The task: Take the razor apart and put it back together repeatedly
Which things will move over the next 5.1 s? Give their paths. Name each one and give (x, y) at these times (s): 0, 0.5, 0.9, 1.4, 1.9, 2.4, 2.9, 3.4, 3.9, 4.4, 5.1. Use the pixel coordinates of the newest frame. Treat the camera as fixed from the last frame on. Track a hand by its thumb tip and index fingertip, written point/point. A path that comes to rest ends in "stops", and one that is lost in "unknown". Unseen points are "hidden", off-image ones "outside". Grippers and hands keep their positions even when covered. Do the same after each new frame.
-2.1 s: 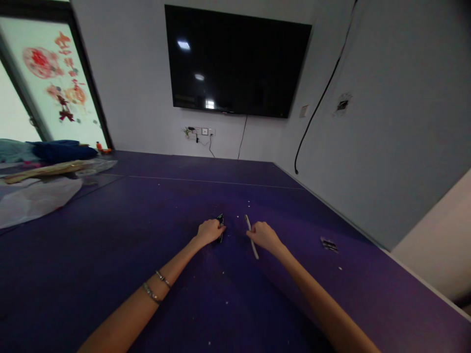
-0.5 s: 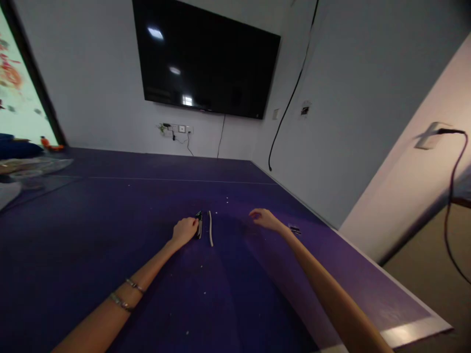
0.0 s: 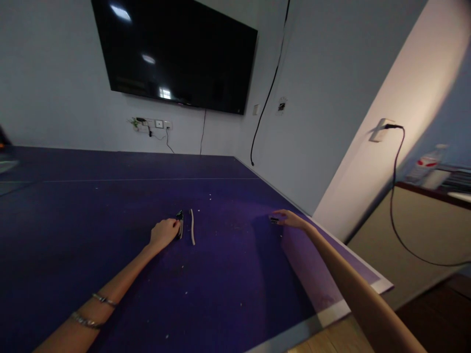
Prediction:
set of spare razor cartridges: (275, 220) (275, 220) (240, 219) (205, 219) stops
left hand: (179, 222)/(177, 230) (179, 222)/(177, 230) (178, 220)/(176, 228) (176, 219)/(176, 228) (176, 220)/(176, 228) (176, 220)/(176, 228) (176, 220)/(177, 228) (153, 214)/(155, 216) (150, 220)/(148, 217) (150, 219)/(148, 217) (153, 212)/(151, 208)
right hand: (279, 223)/(272, 214) (277, 224)/(271, 216) (242, 222)/(238, 213) (206, 225)/(202, 215) (204, 226)/(200, 215) (205, 227)/(200, 214) (205, 226)/(201, 214) (227, 211)/(226, 207) stops

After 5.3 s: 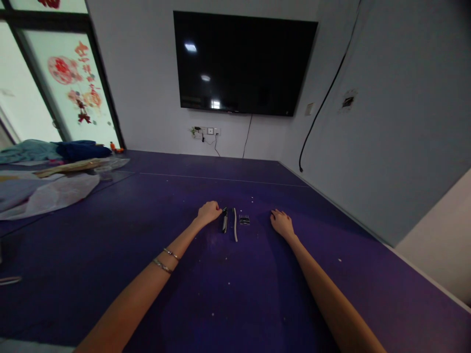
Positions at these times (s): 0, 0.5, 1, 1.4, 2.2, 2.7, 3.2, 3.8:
black and silver razor handle: (224, 222) (225, 221) (225, 220) (219, 210) (208, 212) (208, 214) (209, 215) (213, 208)
small dark razor head: (224, 210) (226, 210) hidden hidden (214, 207) hidden hidden hidden
left hand: (220, 209)/(218, 210) (230, 217)/(224, 216) (228, 216)/(226, 216) (222, 201)/(220, 205) (211, 205)/(214, 208) (211, 207)/(210, 210) (212, 206)/(211, 211) (217, 195)/(220, 203)

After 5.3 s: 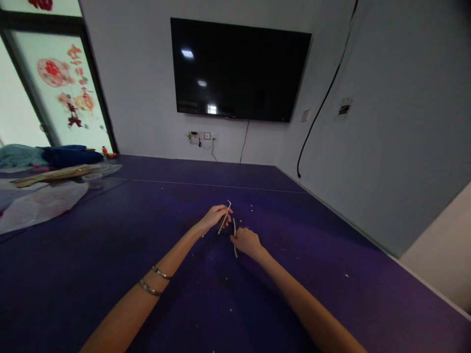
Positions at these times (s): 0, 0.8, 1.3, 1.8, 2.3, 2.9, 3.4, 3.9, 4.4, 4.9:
black and silver razor handle: (224, 219) (227, 219) (229, 218) (229, 219) (232, 218) stops
white toothbrush: (235, 237) (256, 206) (251, 209) (251, 210) (253, 208) (252, 211) stops
left hand: (230, 209)/(232, 213) (234, 218)/(231, 216) (235, 218)/(232, 217) (236, 220)/(232, 219) stops
right hand: (232, 235)/(237, 237) (262, 210)/(258, 209) (259, 211)/(255, 209) (258, 211)/(255, 210) (260, 210)/(257, 209) (259, 212)/(256, 211) (260, 212)/(258, 210) stops

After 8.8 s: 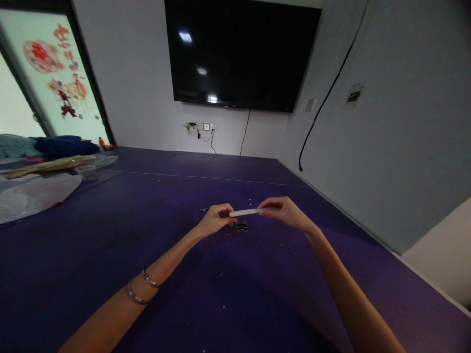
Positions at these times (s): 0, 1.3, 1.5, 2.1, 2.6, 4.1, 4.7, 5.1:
black and silver razor handle: (231, 220) (232, 223) (230, 220) (224, 211) (228, 212) stops
white toothbrush: (253, 211) (263, 191) (267, 186) (253, 222) (248, 232) (243, 237) (241, 243) (241, 243)
left hand: (238, 221)/(235, 219) (240, 220)/(234, 220) (238, 214)/(230, 216) (224, 205)/(230, 211) (229, 208)/(232, 214) stops
right hand: (261, 212)/(259, 211) (267, 200)/(263, 193) (268, 196)/(264, 190) (252, 217)/(248, 220) (245, 227)/(241, 231) (242, 230)/(238, 235) (241, 234)/(237, 240) (242, 235)/(237, 240)

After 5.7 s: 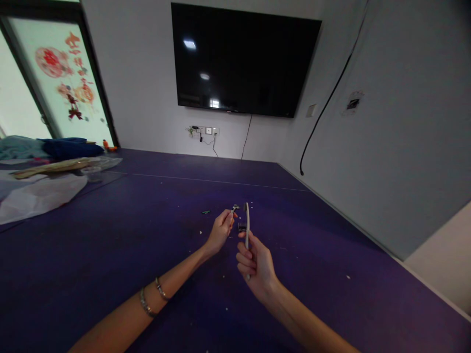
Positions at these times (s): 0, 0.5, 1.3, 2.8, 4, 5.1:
black and silver razor handle: (232, 216) (232, 217) (234, 220) (238, 228) (233, 219) (236, 215)
white toothbrush: (247, 239) (269, 209) (262, 219) (261, 219) (252, 232) (233, 244)
left hand: (233, 212)/(236, 218) (237, 216)/(237, 215) (239, 218)/(242, 219) (244, 221)/(246, 225) (238, 217)/(239, 220) (238, 217)/(238, 218)
right hand: (248, 233)/(243, 237) (269, 211)/(267, 211) (263, 216)/(264, 228) (261, 216)/(263, 226) (252, 220)/(247, 221) (235, 233)/(230, 246)

